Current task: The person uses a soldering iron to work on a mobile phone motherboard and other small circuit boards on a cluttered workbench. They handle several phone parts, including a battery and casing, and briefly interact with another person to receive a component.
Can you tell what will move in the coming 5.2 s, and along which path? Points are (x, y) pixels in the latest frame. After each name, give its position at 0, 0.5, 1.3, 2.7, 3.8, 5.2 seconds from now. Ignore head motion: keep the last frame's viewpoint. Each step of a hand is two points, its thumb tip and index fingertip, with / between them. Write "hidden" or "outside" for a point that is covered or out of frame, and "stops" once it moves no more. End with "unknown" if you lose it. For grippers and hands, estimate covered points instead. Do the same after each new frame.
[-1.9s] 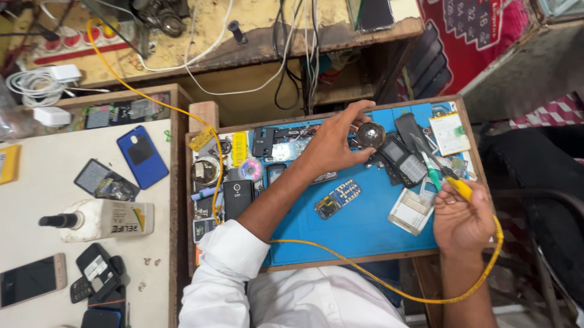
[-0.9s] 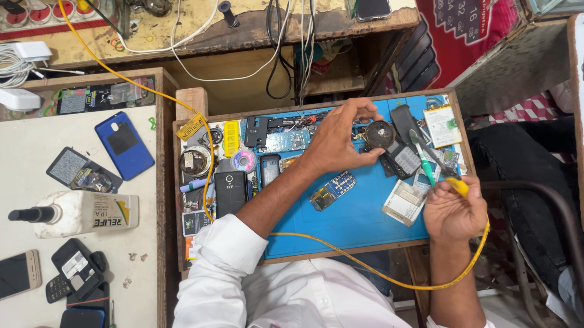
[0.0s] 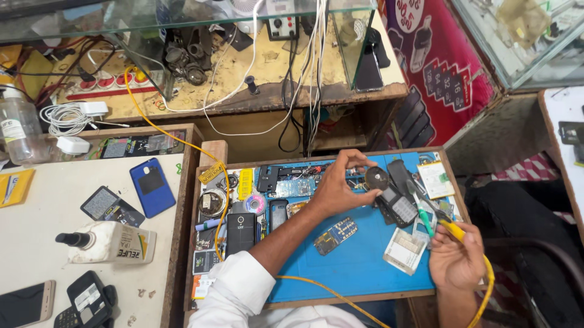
yellow soldering iron: (454, 230) (451, 237) (501, 279) (517, 265) (508, 271) (427, 268)
round flux tin: (376, 179) (352, 182) (359, 188) stops
blue phone circuit board: (335, 235) (335, 235) (335, 235) (335, 235) (335, 235) (321, 247)
left hand: (377, 195)/(364, 159) (356, 198)/(355, 162) outside (404, 100)/(387, 79) (322, 209)/(333, 174) (318, 266)/(315, 240)
right hand: (471, 236)/(457, 230) (470, 242)/(456, 235) (526, 301)/(506, 288) (539, 283)/(527, 269) (524, 290)/(519, 274) (441, 279)/(434, 261)

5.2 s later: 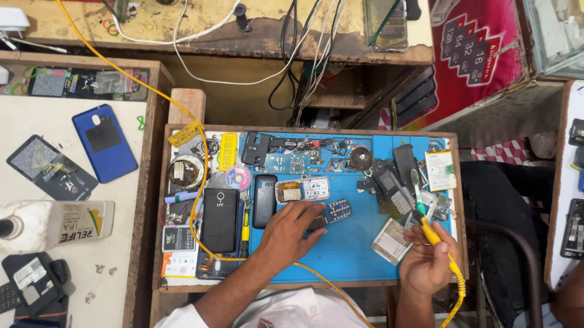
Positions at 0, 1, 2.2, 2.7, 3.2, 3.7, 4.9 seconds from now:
yellow soldering iron: (431, 233) (398, 245) (386, 244) (382, 243) (381, 243) (381, 247) (421, 253)
blue phone circuit board: (330, 215) (343, 195) (341, 192) (339, 191) (338, 192) (337, 193) (337, 199)
white phone motherboard: (302, 190) (302, 190) (302, 190) (302, 190) (302, 190) (302, 190) (313, 182)
left hand: (323, 234)/(322, 206) (329, 220)/(332, 196) (330, 218)/(332, 200) (328, 218)/(331, 201) (328, 219)/(330, 202) (327, 218)/(329, 203) (302, 205)/(308, 176)
right hand: (447, 246)/(437, 225) (392, 244)/(403, 237) (379, 241)/(390, 237) (377, 240)/(388, 237) (375, 242)/(386, 238) (374, 242)/(386, 238) (420, 259)/(431, 248)

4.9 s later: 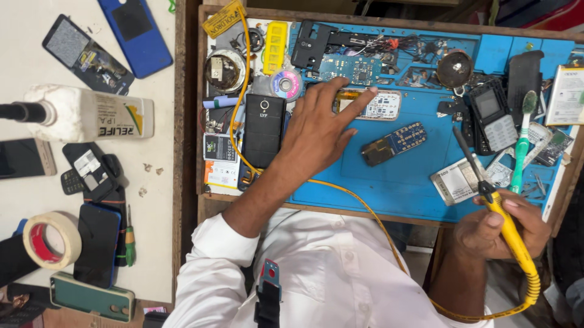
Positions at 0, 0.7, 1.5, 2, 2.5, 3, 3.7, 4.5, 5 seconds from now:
yellow soldering iron: (498, 209) (429, 183) (440, 151) (454, 154) (435, 179) (428, 176) stops
white phone motherboard: (370, 104) (373, 113) (377, 111) (386, 105) (378, 105) (379, 104) (384, 98) (382, 98) (378, 98)
left hand: (351, 132)/(366, 95) (355, 138)/(367, 99) (348, 132)/(347, 114) (340, 130)/(355, 113) (349, 138)/(357, 127) stops
right hand: (495, 217)/(514, 205) (423, 175)/(436, 166) (433, 147)/(446, 139) (444, 151)/(461, 143) (428, 175)/(437, 165) (422, 172)/(434, 165) stops

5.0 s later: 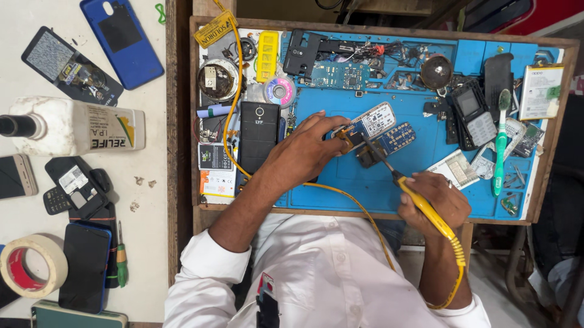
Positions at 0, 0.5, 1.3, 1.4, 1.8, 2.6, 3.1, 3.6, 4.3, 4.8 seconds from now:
yellow soldering iron: (411, 191) (463, 180) outside outside outside hidden hidden hidden hidden hidden
blue phone circuit board: (386, 145) (386, 145) (386, 145) (386, 145) (377, 144) (358, 142) (383, 160) (376, 167) (395, 161) (395, 161)
white phone motherboard: (366, 127) (347, 141) (114, 207) (114, 207) (114, 207) (114, 207) (398, 128) (397, 134) (398, 129) (413, 130)
left hand: (339, 156)/(344, 149) (332, 156)/(340, 138) (350, 244)/(348, 234) (340, 243)/(347, 231) (309, 234)/(318, 224) (335, 173)/(335, 158) (349, 151)/(357, 116) (346, 138)/(349, 111) (341, 124)/(359, 111) (351, 126)/(365, 115)
right hand: (405, 188)/(416, 182) (455, 184)/(473, 172) unknown

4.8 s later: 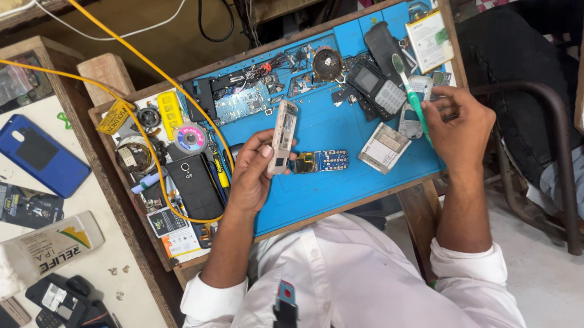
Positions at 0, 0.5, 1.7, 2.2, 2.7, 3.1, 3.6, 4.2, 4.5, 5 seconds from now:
white phone motherboard: (283, 138) (284, 138) (272, 142) (271, 142) (270, 142) (274, 146) (302, 134) (543, 75) outside outside
green and white toothbrush: (413, 100) (408, 110) hidden (407, 120) stops
silver phone housing: (415, 107) (411, 111) (376, 74) (414, 61) (377, 99) (450, 71) (402, 88) (484, 98) (573, 82) outside
black phone front casing with keypad: (377, 88) (377, 88) (377, 88) (396, 86) (417, 83) (435, 81) (387, 101) (475, 103) (565, 88) outside
left hand: (268, 148)/(280, 132) (277, 150)/(285, 136) (294, 157)/(290, 132) (297, 159)/(292, 134) (297, 158)/(293, 133) (298, 160)/(293, 134) (335, 158)/(322, 125) (326, 185)/(320, 141) (317, 183)/(315, 152) (308, 179)/(307, 158)
right hand: (426, 103)/(436, 91) (409, 103)/(424, 83) (359, 110)/(387, 80) (395, 89)/(405, 86) (370, 122)/(392, 108) (442, 82)/(429, 77) (414, 104)/(382, 90) (514, 84)/(496, 73) outside outside

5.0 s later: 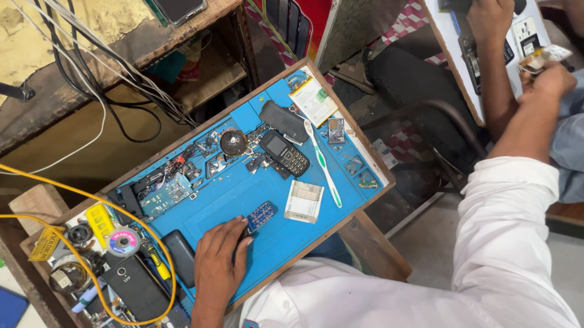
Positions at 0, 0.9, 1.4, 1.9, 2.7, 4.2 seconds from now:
green and white toothbrush: (322, 163) (322, 163) (322, 163) (325, 164) (330, 178) (330, 178)
black keypad phone: (285, 153) (285, 153) (285, 153) (285, 153) (294, 139) outside
flat black phone back cover: (284, 121) (284, 121) (279, 119) (298, 120) (384, 101) (187, 267)
dark rounded phone back cover: (180, 257) (180, 257) (180, 257) (180, 257) (180, 257) (174, 299)
left hand: (249, 240)/(243, 221) (252, 234)/(242, 217) (248, 237)/(236, 221) (251, 234)/(237, 210) (289, 140)/(286, 129) outside
right hand: (549, 51)/(543, 46) (389, 86)/(393, 79) (289, 133)/(288, 120) (308, 115)/(304, 106) (382, 106)/(390, 90) (207, 309)/(171, 250)

